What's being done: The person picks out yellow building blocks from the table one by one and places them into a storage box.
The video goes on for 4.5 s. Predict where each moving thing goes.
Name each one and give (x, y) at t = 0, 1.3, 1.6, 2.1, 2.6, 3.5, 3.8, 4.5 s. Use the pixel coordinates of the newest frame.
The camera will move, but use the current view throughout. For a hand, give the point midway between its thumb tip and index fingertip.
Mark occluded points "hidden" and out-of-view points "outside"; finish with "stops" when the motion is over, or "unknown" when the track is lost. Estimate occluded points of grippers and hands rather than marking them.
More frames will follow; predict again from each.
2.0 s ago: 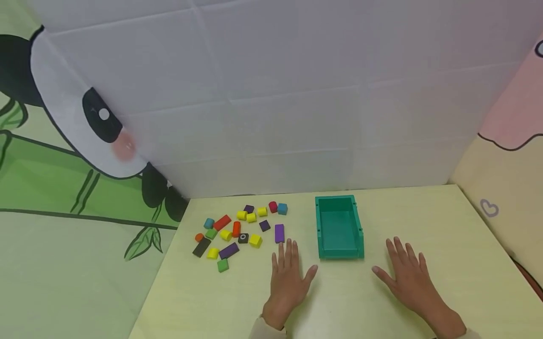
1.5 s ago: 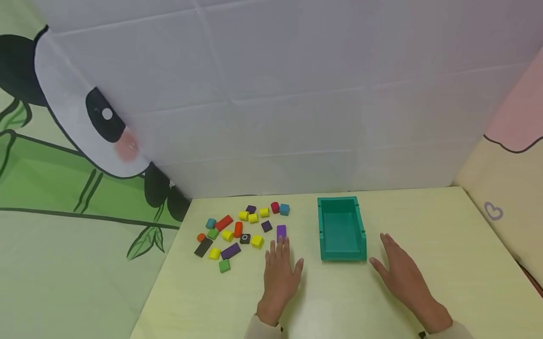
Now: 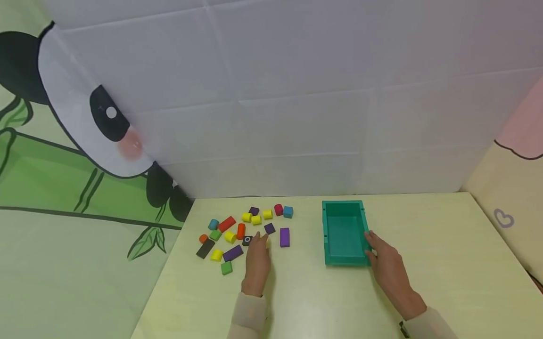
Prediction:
yellow cube block: hidden (265, 246) (270, 245) (282, 243) (295, 240) (312, 237) (317, 237) (327, 237)
left hand: (259, 241) (255, 243) (261, 244) (275, 242) (287, 239) (305, 236) (309, 236) (319, 235)

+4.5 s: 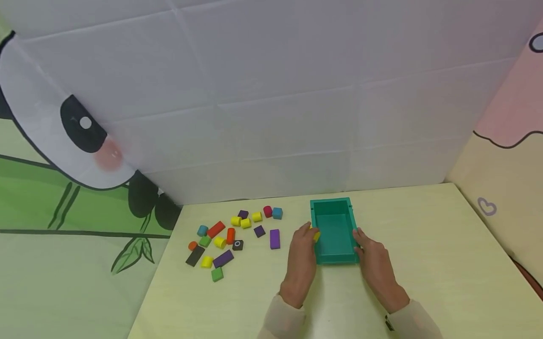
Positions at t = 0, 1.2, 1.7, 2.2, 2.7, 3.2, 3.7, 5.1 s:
yellow cube block: (316, 236) (331, 231) (330, 232) (331, 235) (332, 237) hidden hidden hidden
left hand: (309, 235) (326, 238) (327, 239) (328, 241) stops

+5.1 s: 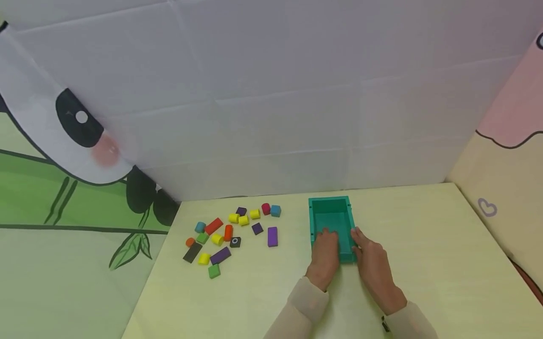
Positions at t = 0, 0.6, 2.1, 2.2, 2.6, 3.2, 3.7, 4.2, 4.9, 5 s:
left hand: (326, 244) (326, 240) (273, 230) (267, 231) (255, 234) (228, 244) (207, 251) (196, 257) stops

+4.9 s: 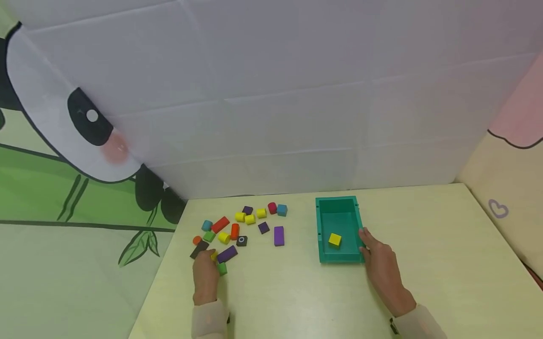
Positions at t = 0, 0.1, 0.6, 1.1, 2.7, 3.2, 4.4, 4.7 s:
yellow cube block: (213, 256) (213, 257) (213, 258) (213, 259) (249, 237) (278, 232) (312, 230) (322, 231)
left hand: (205, 256) (205, 256) (205, 258) (204, 258) (242, 235) (270, 232) (305, 230) (313, 231)

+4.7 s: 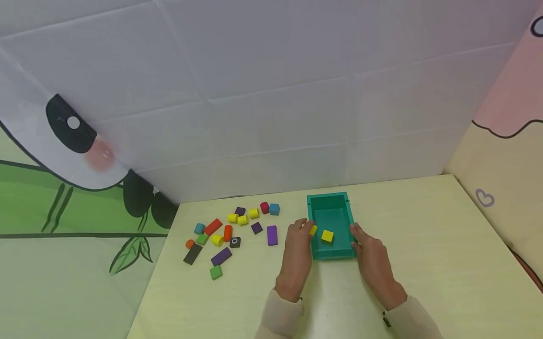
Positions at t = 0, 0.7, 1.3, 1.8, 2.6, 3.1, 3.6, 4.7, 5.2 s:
yellow cube block: (313, 230) (334, 236) (343, 238) hidden hidden hidden hidden hidden hidden
left hand: (305, 229) (324, 234) (334, 237) (338, 236) (340, 237) (338, 238) stops

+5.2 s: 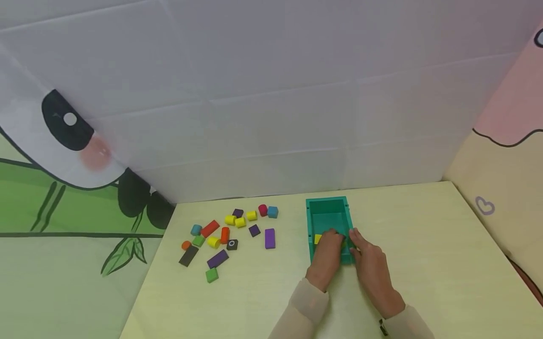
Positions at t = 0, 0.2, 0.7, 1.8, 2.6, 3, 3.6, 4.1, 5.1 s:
left hand: (333, 241) (334, 240) (322, 231) (245, 234) (217, 239) (211, 240) stops

